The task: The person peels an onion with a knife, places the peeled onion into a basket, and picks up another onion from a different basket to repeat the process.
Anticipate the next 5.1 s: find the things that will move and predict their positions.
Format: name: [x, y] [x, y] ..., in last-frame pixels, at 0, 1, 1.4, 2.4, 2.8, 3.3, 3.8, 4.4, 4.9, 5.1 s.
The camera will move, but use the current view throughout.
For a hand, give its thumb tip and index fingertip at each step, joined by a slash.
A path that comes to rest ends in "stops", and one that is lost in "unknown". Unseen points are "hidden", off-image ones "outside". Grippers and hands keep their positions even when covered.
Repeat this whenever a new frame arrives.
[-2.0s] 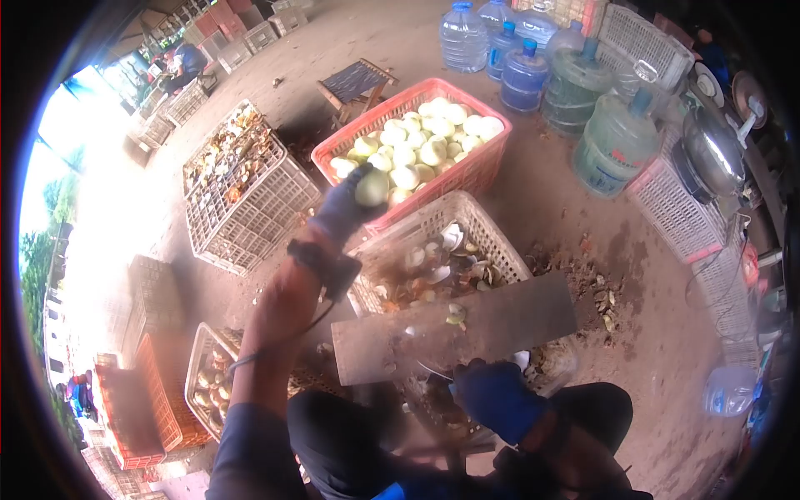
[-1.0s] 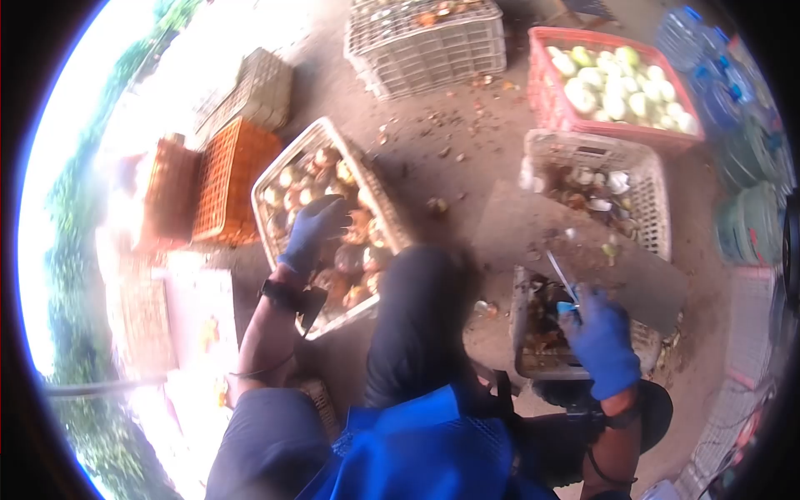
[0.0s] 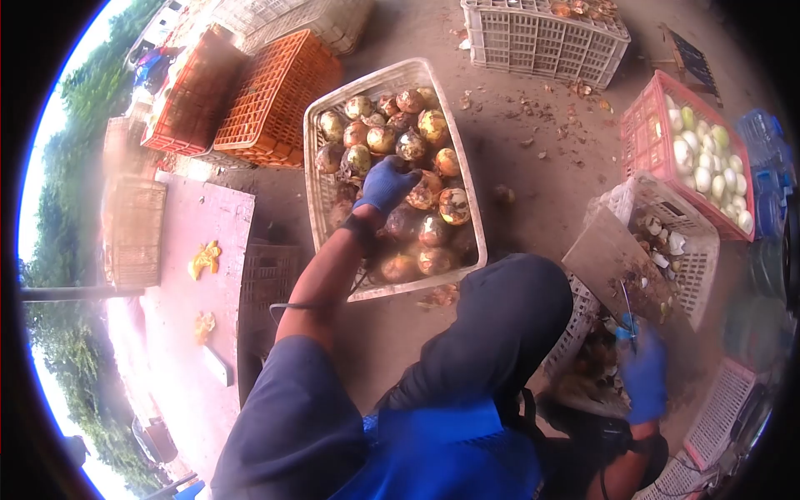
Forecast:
curved knife: [628, 307] [623, 298] [612, 297] [637, 309] [676, 331] [717, 364] [715, 357] [717, 358] [701, 357] [705, 353]
brown-skinned onion: [399, 266] [399, 266] [402, 270] [427, 204] [631, 222] [697, 335] [685, 333] [686, 349] [672, 355] [672, 331]
left hand: [419, 174]/[402, 168] [367, 196]/[353, 192] [418, 273]/[405, 262] [394, 188]/[430, 172] [633, 158]/[663, 200] [702, 361]/[710, 319] [670, 373]/[711, 311] [670, 372]/[708, 320] [696, 339]/[693, 346] [692, 310]/[690, 318]
right hand: [625, 341]/[631, 324] [620, 326]/[624, 308] [610, 324]/[616, 309] [634, 347]/[637, 324] [660, 372]/[663, 348] [697, 376]/[701, 361] [695, 373]/[693, 348] [693, 379]/[699, 342] [671, 381]/[691, 343] [681, 374]/[697, 354]

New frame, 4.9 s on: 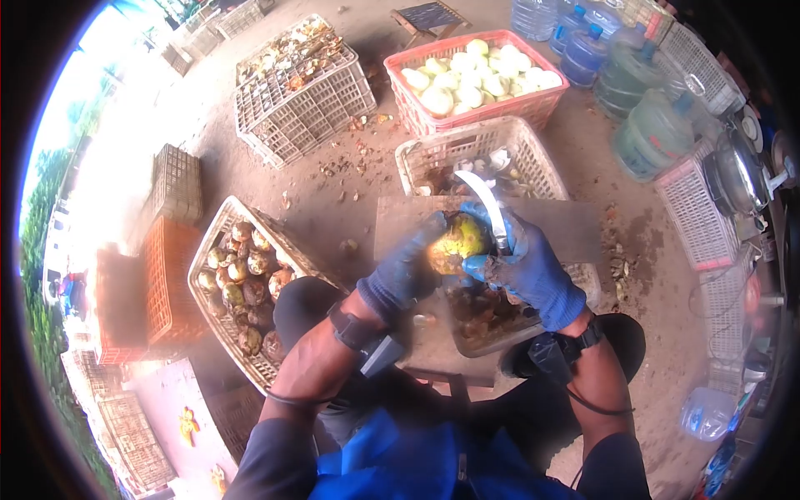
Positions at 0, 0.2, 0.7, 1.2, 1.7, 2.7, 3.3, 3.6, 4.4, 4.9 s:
curved knife: [494, 215] [508, 207] [477, 249] [478, 249] [470, 271] [478, 261] [461, 252] [457, 247] [470, 245] [465, 238]
brown-skinned onion: [458, 242] [440, 228] [434, 225] [434, 228] [432, 247] [441, 239] [428, 227] [430, 218] [438, 222] [435, 206]
left hand: [437, 214]/[475, 217] [419, 201]/[452, 204] [418, 198]/[445, 200] [425, 207]/[446, 208] [442, 236]/[438, 235] [422, 202]/[458, 217] [422, 220]/[427, 203] [435, 222]/[431, 198] [399, 194]/[453, 193] [423, 206]/[428, 170]
right hand: [474, 260]/[474, 217] [502, 245]/[500, 217] [489, 271]/[489, 264] [486, 273]/[487, 266] [480, 290]/[477, 285] [484, 289]/[485, 276] [466, 263]/[449, 278] [461, 262]/[445, 305] [477, 261]/[457, 285] [467, 248]/[436, 290]

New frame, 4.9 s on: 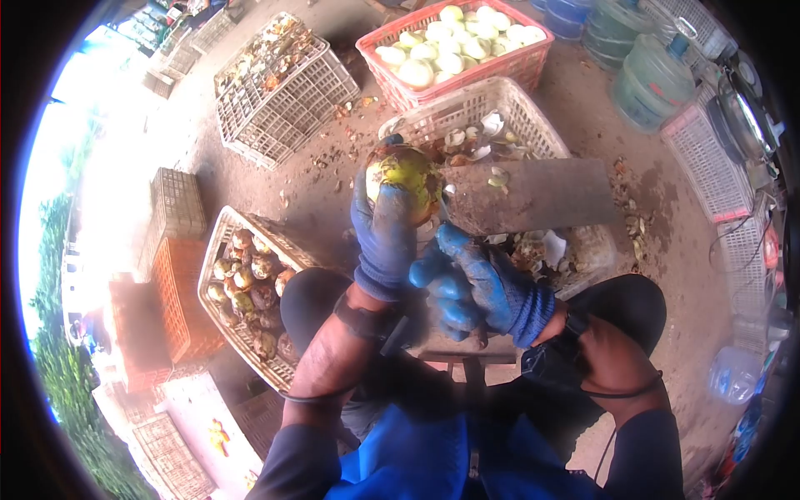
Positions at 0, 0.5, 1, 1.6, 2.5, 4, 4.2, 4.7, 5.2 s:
curved knife: [445, 215] [451, 214] [485, 170] [525, 174] [482, 226] [447, 212] stops
brown-skinned onion: [402, 185] [408, 186] [423, 192] [423, 196] [448, 227] [430, 202] stops
left hand: [387, 188]/[398, 145] [430, 197]/[364, 133] [439, 201]/[415, 149] [449, 219]/[424, 165] [463, 256]/[449, 208] [443, 221]/[426, 187] [441, 221]/[422, 181] [441, 219]/[427, 186] [441, 221]/[430, 182]
right hand: [448, 227]/[420, 278] [452, 228]/[430, 282] [460, 209]/[454, 199] [503, 213]/[506, 210] [489, 248]/[500, 243] [456, 237]/[465, 231] [454, 234]/[464, 230] [454, 228]/[464, 226] [450, 234]/[459, 228]

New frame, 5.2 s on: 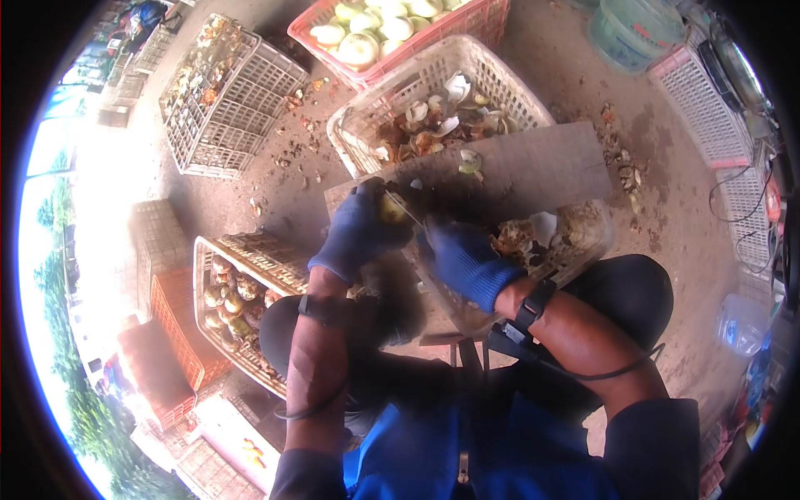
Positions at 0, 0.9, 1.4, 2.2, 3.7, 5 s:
curved knife: [411, 215] [419, 220] [453, 222] [460, 189] [443, 208] [417, 228]
brown-skinned onion: [392, 207] [398, 211] [381, 217] [424, 282] [343, 234] [349, 225]
left hand: [409, 232]/[389, 186] [412, 223]/[384, 191] [404, 237]/[385, 198] [433, 334]/[441, 245] [359, 272]/[348, 190] [370, 256]/[352, 182]
right hand: [422, 242]/[431, 232] [433, 236]/[435, 236] [459, 245]/[467, 237] [465, 232]/[468, 202] [478, 277]/[461, 242] [442, 288]/[436, 264]

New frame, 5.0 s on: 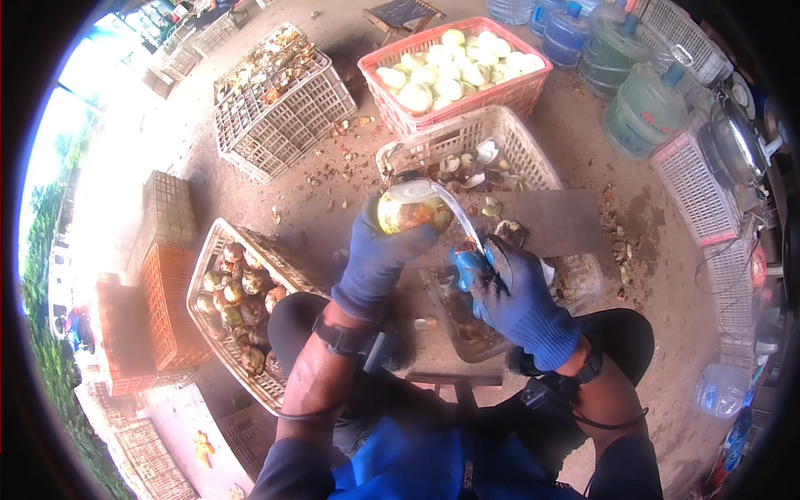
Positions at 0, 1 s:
left hand: [432, 230]/[418, 184] [434, 222]/[437, 188]
right hand: [475, 273]/[473, 253] [456, 266]/[467, 263]

